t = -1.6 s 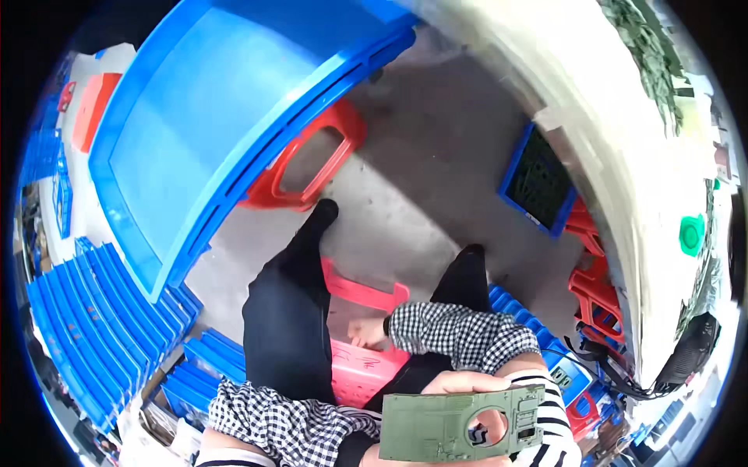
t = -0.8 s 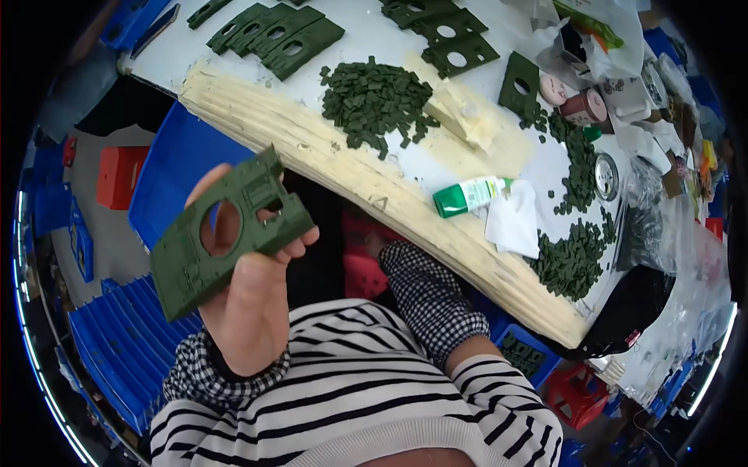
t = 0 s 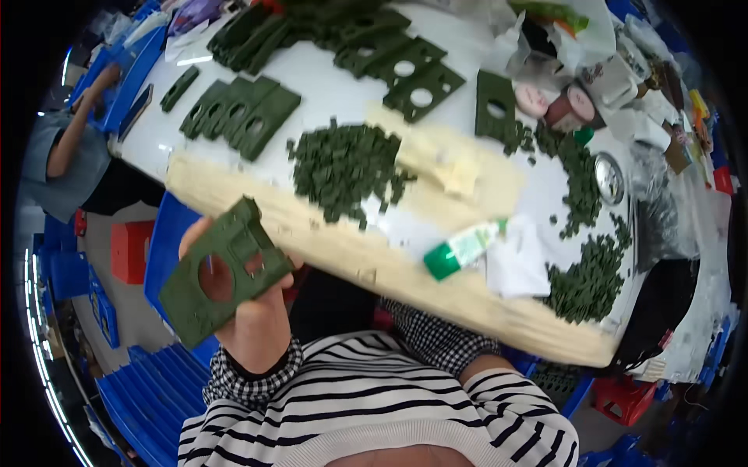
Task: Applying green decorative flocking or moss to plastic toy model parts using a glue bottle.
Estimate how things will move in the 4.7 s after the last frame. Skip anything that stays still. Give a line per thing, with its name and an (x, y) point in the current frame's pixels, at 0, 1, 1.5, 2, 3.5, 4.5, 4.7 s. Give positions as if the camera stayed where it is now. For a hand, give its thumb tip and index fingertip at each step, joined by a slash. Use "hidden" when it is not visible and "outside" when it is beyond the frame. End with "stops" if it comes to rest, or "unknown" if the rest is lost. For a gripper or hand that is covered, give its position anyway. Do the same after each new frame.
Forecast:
green toy tank hull: (222, 273) (325, 196) (431, 65) (405, 109) (432, 122) stops
small green plastic hatch piece: hidden hidden (566, 138) (526, 151) hidden hidden hidden
left hand: (248, 300)/(201, 213) (337, 299)/(341, 196) (444, 146)/(498, 53) (415, 140)/(448, 68) (439, 180)/(483, 103) (433, 184)/(483, 103) (431, 183)/(484, 101)
right hand: (372, 289)/(370, 284) (377, 336)/(373, 328) (582, 153)/(566, 121) (534, 156)/(525, 146) (467, 195)/(478, 189) (467, 196)/(483, 195) (471, 192)/(489, 186)

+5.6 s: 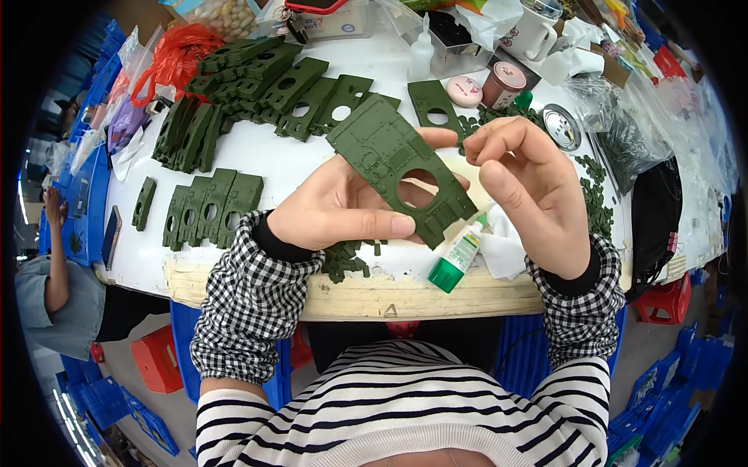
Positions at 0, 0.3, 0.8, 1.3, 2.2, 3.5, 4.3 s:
green toy tank hull: (401, 170) (424, 202) (461, 154) (195, 187) (157, 224) stops
green toy tank hull: (144, 203) (144, 203) (144, 203) (144, 203) (144, 203) (414, 140) (437, 173)
left hand: (417, 229)/(440, 134) (406, 235)/(467, 181) (436, 194)/(433, 148) (212, 224)/(174, 187) (133, 225)/(117, 213) (366, 174)/(371, 109) (401, 202)/(415, 143)
right hand: (477, 176)/(478, 164) (481, 157)/(457, 136) (509, 139)/(500, 131) (498, 158)/(484, 128) (530, 121)/(520, 109) (513, 136)/(506, 112) (491, 157)/(497, 146)

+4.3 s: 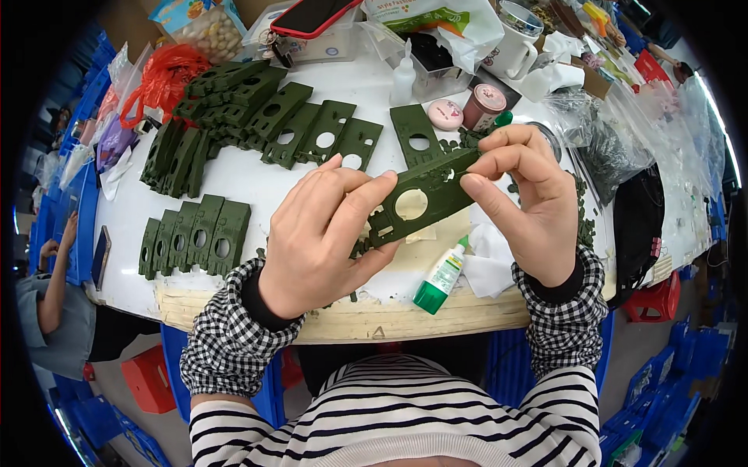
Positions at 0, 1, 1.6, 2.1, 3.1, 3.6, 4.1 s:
green toy tank hull: (418, 198) (420, 203) (419, 205) (417, 203) (332, 122) (312, 149) (320, 154)
left hand: (384, 229)/(395, 175) (383, 232)/(397, 182) (384, 234)/(395, 186) (377, 231)/(391, 178) (230, 111)/(272, 90) (227, 110)/(273, 86) (275, 127)/(318, 85)
right hand: (469, 184)/(474, 173) (455, 186)/(466, 181) (453, 189)/(467, 184) (469, 183)/(478, 176) (376, 303)/(366, 291) (364, 299)/(362, 287) (421, 230)/(428, 201)

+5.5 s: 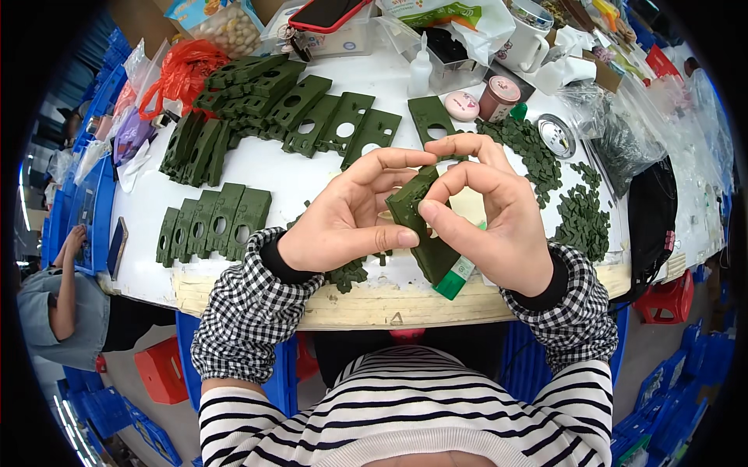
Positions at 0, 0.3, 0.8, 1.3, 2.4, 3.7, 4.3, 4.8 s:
green toy tank hull: (425, 224) (424, 223) (417, 252) (386, 265) (372, 227) (350, 152) (340, 150) (346, 148)
left hand: (416, 235)/(430, 152) (418, 238)/(433, 152) (404, 242)/(434, 156) (395, 234)/(424, 159) (383, 182)/(410, 150) (348, 177)/(360, 115) (333, 169)/(348, 111) (339, 166)/(354, 109)
right hand: (428, 216)/(435, 208) (428, 215)/(438, 208) (444, 207)/(462, 191) (435, 257)/(411, 198) (418, 266)/(422, 180) (528, 264)/(527, 252) (558, 260)/(608, 218) (558, 224)/(600, 183)

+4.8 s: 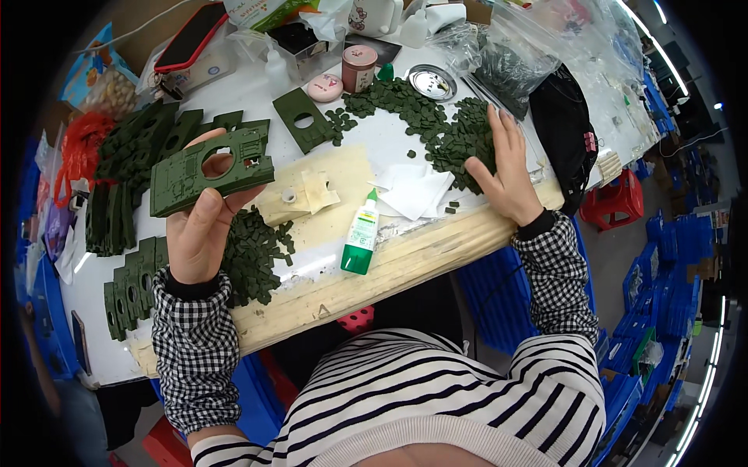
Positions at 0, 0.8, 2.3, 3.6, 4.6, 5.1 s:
green toy tank hull: (212, 169) (202, 165) (216, 170) (227, 165) (236, 171) (241, 174)
small green plastic hatch piece: hidden hidden (295, 135) (292, 172) (290, 193) hidden
left hand: (204, 189)/(214, 131) (195, 180)/(206, 124) (227, 193)/(227, 123) (239, 186)/(230, 119) (254, 196)/(246, 127) (262, 200)/(250, 128)
right hand: (460, 165)/(493, 110) (465, 183)/(474, 180) (304, 136)/(294, 127) (302, 180)/(303, 166) (300, 199)/(307, 189) (304, 203)/(318, 190)

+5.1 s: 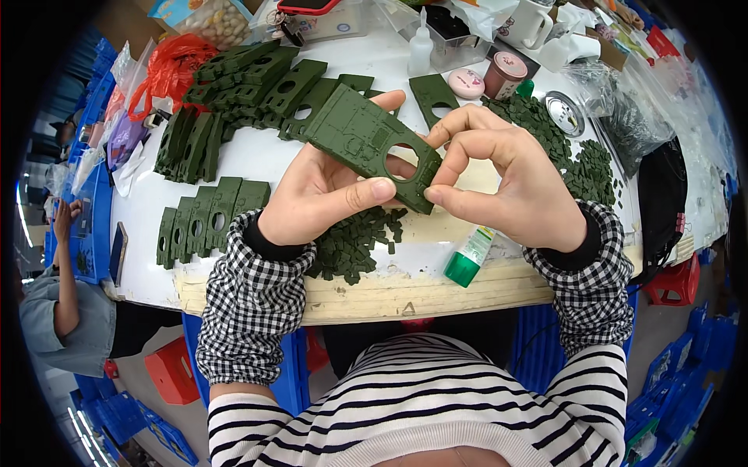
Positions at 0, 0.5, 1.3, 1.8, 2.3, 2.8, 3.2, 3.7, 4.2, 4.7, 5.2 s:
green toy tank hull: (374, 145) (363, 135) (356, 129) (356, 128) (403, 166) (423, 148) (439, 94) (416, 109) (335, 51) (131, 216) (179, 218)
left hand: (395, 181)/(389, 99) (385, 170)/(378, 84) (382, 161)/(358, 75) (379, 162)/(360, 73) (374, 161)/(431, 140) (392, 142)/(420, 121) (443, 179)/(400, 36) (431, 160)/(421, 68) (383, 27)/outside (139, 212)/(122, 199) (184, 213)/(165, 205)
right hand: (436, 198)/(452, 189) (432, 202)/(443, 172) (434, 180)/(437, 150) (436, 178)/(430, 152) (467, 128)/(450, 96) (478, 117)/(467, 112) (496, 103)/(479, 95) (476, 122)/(458, 100) (291, 239)/(273, 210) (349, 219)/(333, 216) (389, 215)/(382, 208)

